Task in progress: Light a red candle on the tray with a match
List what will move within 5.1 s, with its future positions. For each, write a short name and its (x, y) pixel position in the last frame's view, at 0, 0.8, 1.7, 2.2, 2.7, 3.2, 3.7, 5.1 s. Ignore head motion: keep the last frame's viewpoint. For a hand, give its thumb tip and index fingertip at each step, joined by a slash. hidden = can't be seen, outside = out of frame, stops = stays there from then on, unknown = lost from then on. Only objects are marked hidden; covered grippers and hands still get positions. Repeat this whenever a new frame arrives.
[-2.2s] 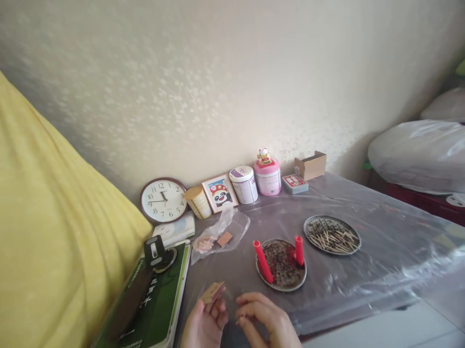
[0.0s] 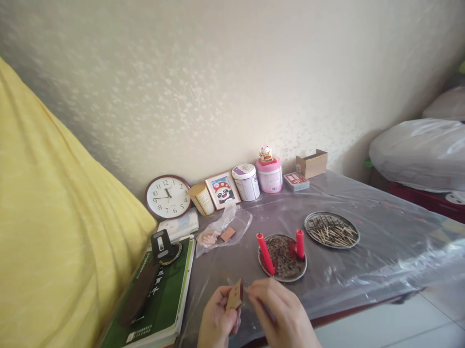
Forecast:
small brown matchbox: (235, 296) (230, 295) (208, 283) (211, 279) stops
wooden match: (247, 290) (248, 286) (253, 271) (257, 272) stops
left hand: (234, 312)/(241, 297) (229, 305)/(235, 293) (203, 290)/(210, 279) (205, 282)/(214, 273) (207, 282)/(214, 275) stops
right hand: (253, 294)/(246, 296) (258, 289)/(253, 292) (261, 270)/(258, 275) (263, 268)/(262, 282) (261, 266)/(260, 275) (261, 266)/(258, 273) (261, 268)/(257, 275) (259, 268)/(260, 280)

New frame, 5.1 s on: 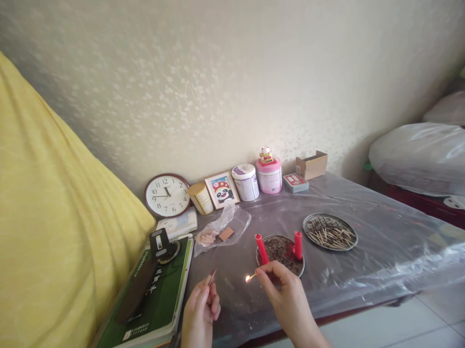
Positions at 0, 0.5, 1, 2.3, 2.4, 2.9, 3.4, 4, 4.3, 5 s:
wooden match: (253, 276) (254, 275) (253, 265) (265, 234) (265, 234) (273, 232) (308, 231) stops
right hand: (258, 268)/(258, 280) (259, 267)/(262, 281) (261, 256)/(260, 272) (273, 238)/(272, 240) (273, 237)/(273, 240) (284, 235)/(281, 238) (318, 232)/(314, 236) (313, 233)/(309, 238) stops

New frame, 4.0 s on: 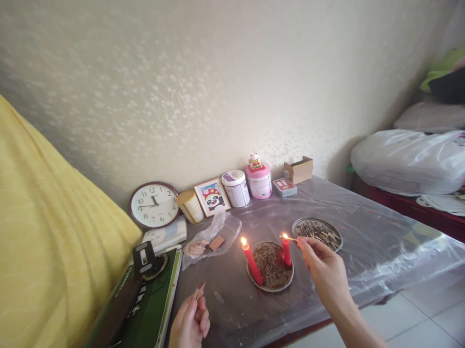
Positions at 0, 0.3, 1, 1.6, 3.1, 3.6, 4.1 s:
wooden match: (291, 239) (293, 238) (293, 238) (292, 238) (320, 231) stops
right hand: (299, 239)/(296, 243) (300, 239)/(297, 241) (300, 239)/(298, 242) (298, 239)/(296, 242) (328, 228)/(324, 235) (326, 234)/(326, 236) (329, 231)/(328, 233)

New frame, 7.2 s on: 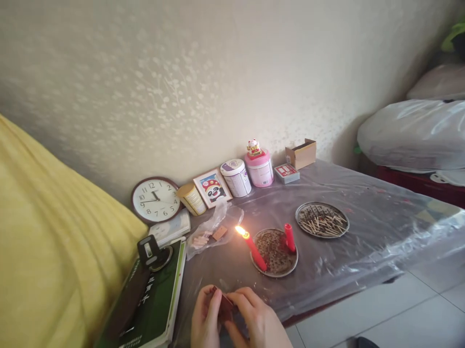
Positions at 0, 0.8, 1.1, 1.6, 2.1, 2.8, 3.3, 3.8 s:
small brown matchbox: (225, 306) (224, 291) (224, 290) (218, 300) (219, 305) (217, 298) (221, 300) (215, 296)
left hand: (221, 289)/(218, 293) (217, 292)/(214, 285) (218, 294)/(213, 278) (216, 289)/(219, 288) (214, 287)/(218, 293) (216, 287)/(222, 287) (223, 290)/(229, 289) (214, 286)/(220, 287)
right hand: (235, 324)/(221, 299) (239, 307)/(231, 292) (242, 307)/(232, 286) (241, 316)/(224, 293) (242, 319)/(225, 297) (248, 304)/(231, 287) (248, 294)/(240, 297) (251, 287)/(246, 294)

